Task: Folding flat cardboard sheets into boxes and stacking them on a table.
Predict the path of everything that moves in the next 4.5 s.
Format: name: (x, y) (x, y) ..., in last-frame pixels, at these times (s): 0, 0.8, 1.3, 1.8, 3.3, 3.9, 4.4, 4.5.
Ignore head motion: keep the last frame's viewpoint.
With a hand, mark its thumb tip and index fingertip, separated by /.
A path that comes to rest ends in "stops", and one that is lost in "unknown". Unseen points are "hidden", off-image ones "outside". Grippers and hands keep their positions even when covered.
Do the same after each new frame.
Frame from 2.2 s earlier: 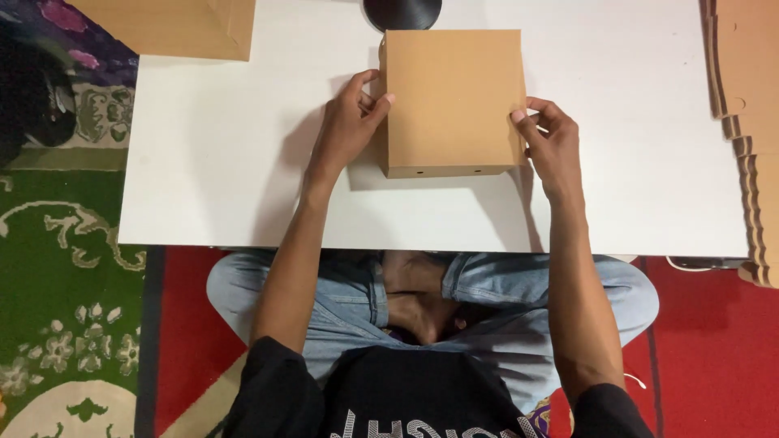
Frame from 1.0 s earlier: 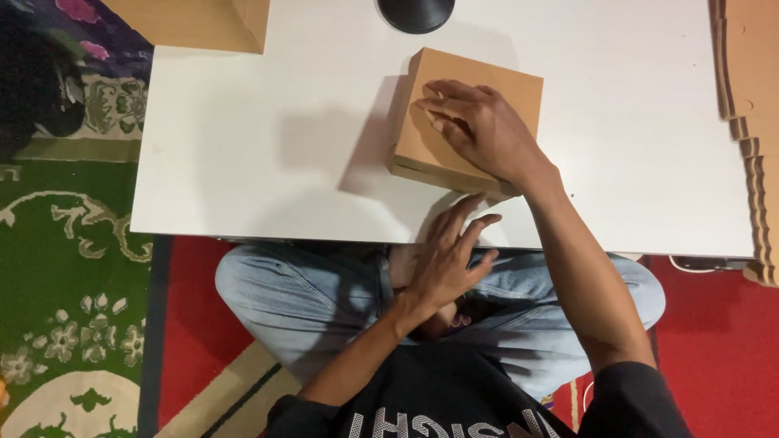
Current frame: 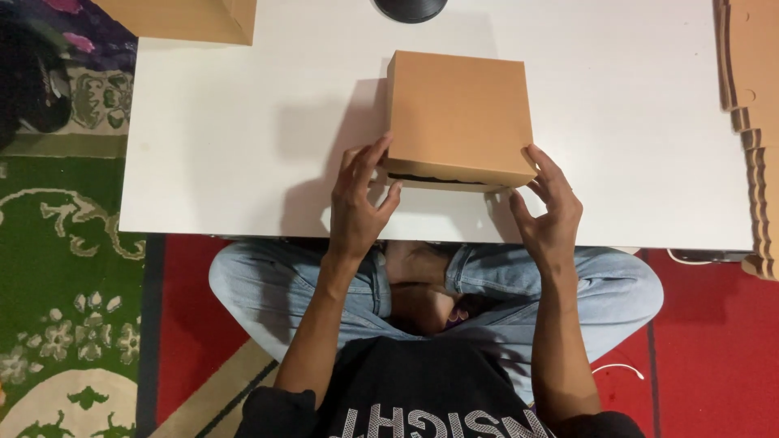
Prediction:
left hand: (399, 182)/(389, 134) (401, 187)/(389, 140) (402, 189)/(401, 145) (410, 123)/(392, 77) (423, 108)/(413, 55) (412, 102)/(398, 50) (439, 196)/(445, 154) (436, 197)/(437, 150)
right hand: (510, 191)/(531, 145) (515, 190)/(538, 147) (528, 194)/(537, 151) (551, 147)/(562, 111) (514, 151)/(548, 109) (509, 100)/(529, 59) (484, 195)/(519, 135) (480, 199)/(516, 138)

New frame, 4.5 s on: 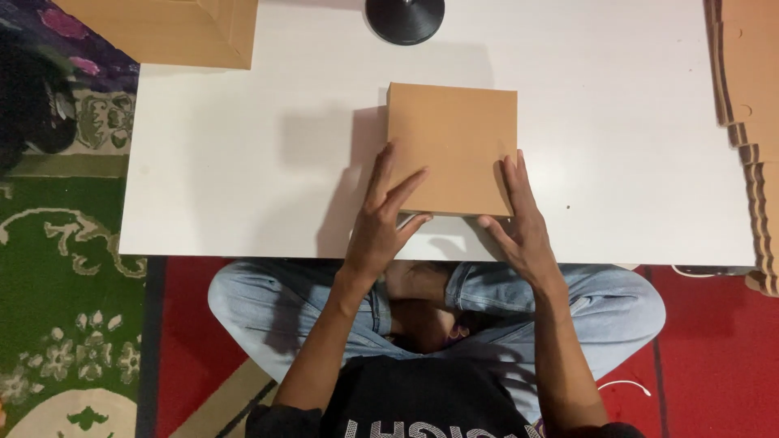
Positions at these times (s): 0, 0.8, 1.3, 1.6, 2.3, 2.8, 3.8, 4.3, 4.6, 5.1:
folded brown cardboard box: (452, 150) (396, 177) (307, 81) outside outside outside hidden hidden hidden hidden
flat scalloped cardboard sheet: (758, 122) (758, 122) (758, 122) (758, 122) (758, 122) (758, 122) (758, 122) outside outside outside
left hand: (430, 215)/(429, 169) (360, 243)/(338, 200) (253, 193)/(189, 133) outside outside outside (648, 153)/(677, 136) (723, 125)/(737, 109) (754, 97)/(739, 96) (768, 112)/(765, 105)
right hand: (473, 217)/(507, 157) (442, 244)/(465, 187) (401, 180)/(422, 110) outside outside outside outside outside outside outside

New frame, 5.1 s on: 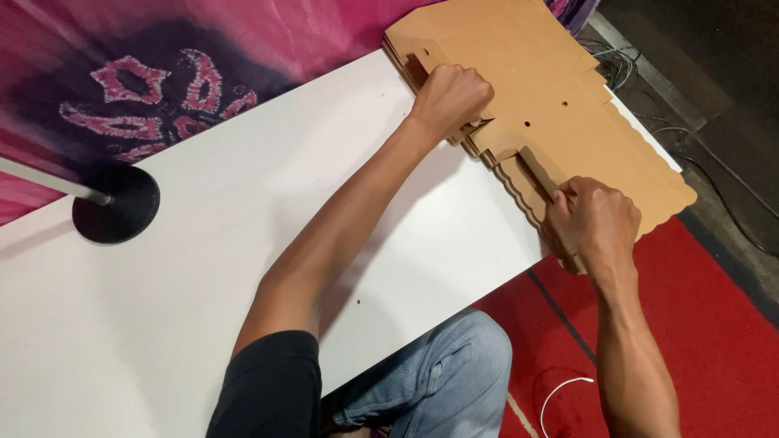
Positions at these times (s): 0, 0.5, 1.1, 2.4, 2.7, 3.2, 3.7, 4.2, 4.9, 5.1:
flat scalloped cardboard sheet: (545, 117) (546, 60) outside (612, 97) (516, 197) (487, 196) (495, 222) (375, 325) (228, 332) (215, 340)
flat scalloped cardboard sheet: hidden hidden hidden hidden (501, 167) (491, 174) (537, 199) (488, 202) (471, 189) (471, 189)
left hand: (471, 107)/(461, 107) (485, 48)/(488, 54) (481, 106)/(478, 102) (447, 28)/outside (388, 232)/(378, 209) (339, 195)/(335, 174) (346, 245)/(340, 238) (208, 387)/(202, 368) outside outside
right hand: (564, 199)/(568, 199) (616, 156)/(624, 147) (691, 50)/(692, 57) outside (616, 271)/(607, 250) (502, 188)/(498, 162) (436, 118)/(433, 112) (438, 169)/(441, 155) (333, 290)/(320, 248) (333, 284)/(320, 243)

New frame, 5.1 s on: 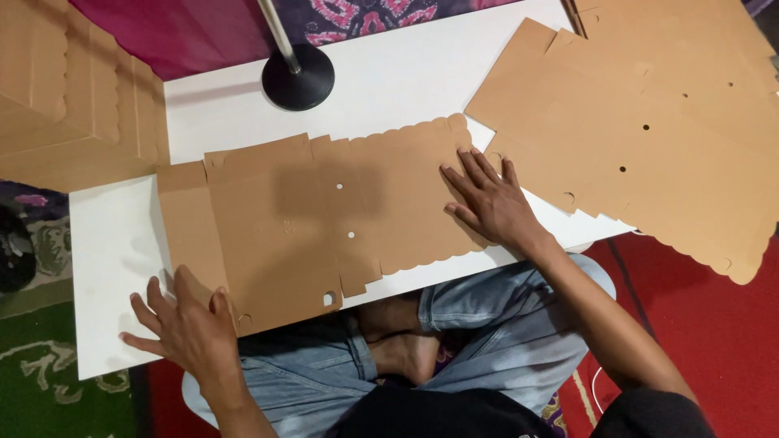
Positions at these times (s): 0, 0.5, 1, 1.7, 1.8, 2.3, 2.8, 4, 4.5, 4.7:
flat scalloped cardboard sheet: (335, 214) (321, 205) (321, 205) (321, 205) (321, 205) (321, 205) (321, 205) (357, 223) (372, 239) (372, 242)
flat scalloped cardboard sheet: (633, 150) (633, 150) (650, 149) outside (771, 105) (754, 101) (738, 91) (557, 134) stops
left hand: (224, 299)/(189, 276) (375, 186)/(370, 153) (478, 100)/(479, 85) outside outside (649, 96)/(643, 53) (607, 174)/(627, 118) (292, 287)/(271, 244) (250, 351)/(259, 293) (231, 360)/(253, 305)
right hand: (449, 206)/(447, 166) (726, 229)/(762, 208) (763, 264)/(770, 264) outside outside (777, 263)/outside (751, 235)/(755, 259) (385, 211)/(390, 170) (465, 308)/(443, 234) (501, 298)/(461, 246)

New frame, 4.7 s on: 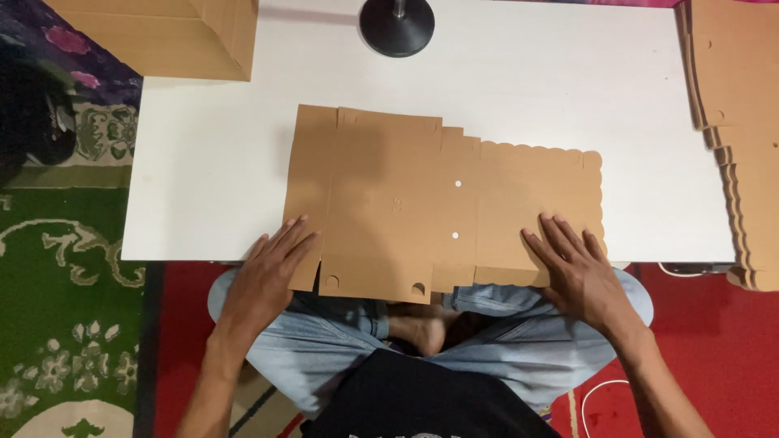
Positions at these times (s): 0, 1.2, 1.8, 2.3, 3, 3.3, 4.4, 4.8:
flat scalloped cardboard sheet: (444, 207) (443, 164) (447, 172) (452, 169) (482, 173) (480, 171) stops
left hand: (281, 283)/(317, 236) (383, 145)/(375, 100) (418, 184)/(405, 143) (337, 189)/(321, 152) (376, 237)/(365, 194) (354, 268)/(355, 226) (393, 256)/(351, 208) (397, 196)/(352, 156)
right hand: (546, 292)/(525, 234) (485, 135)/(485, 99) (492, 175)/(515, 137) (525, 172)/(548, 138) (412, 172)/(433, 131) (411, 173)/(432, 132) stops

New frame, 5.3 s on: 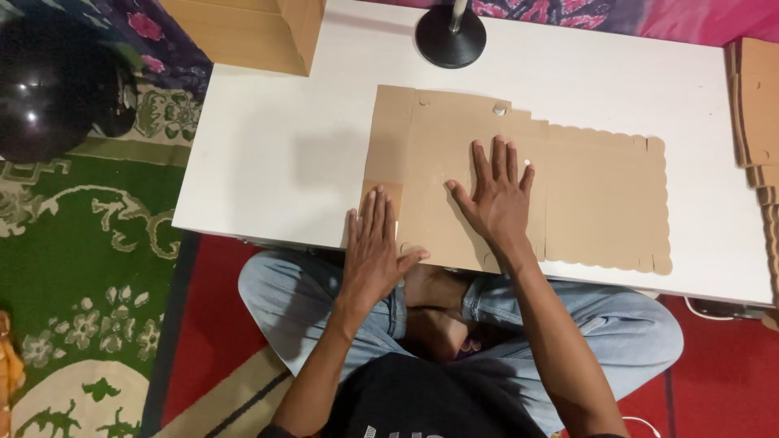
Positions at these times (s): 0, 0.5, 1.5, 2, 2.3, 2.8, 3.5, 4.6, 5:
left hand: (430, 255)/(389, 199) (435, 202)/(397, 154) (439, 199)/(402, 152) (434, 229)/(404, 175) (431, 228)/(400, 175) (442, 186)/(412, 135) (441, 204)/(404, 155) (444, 181)/(409, 133) (441, 211)/(407, 159)

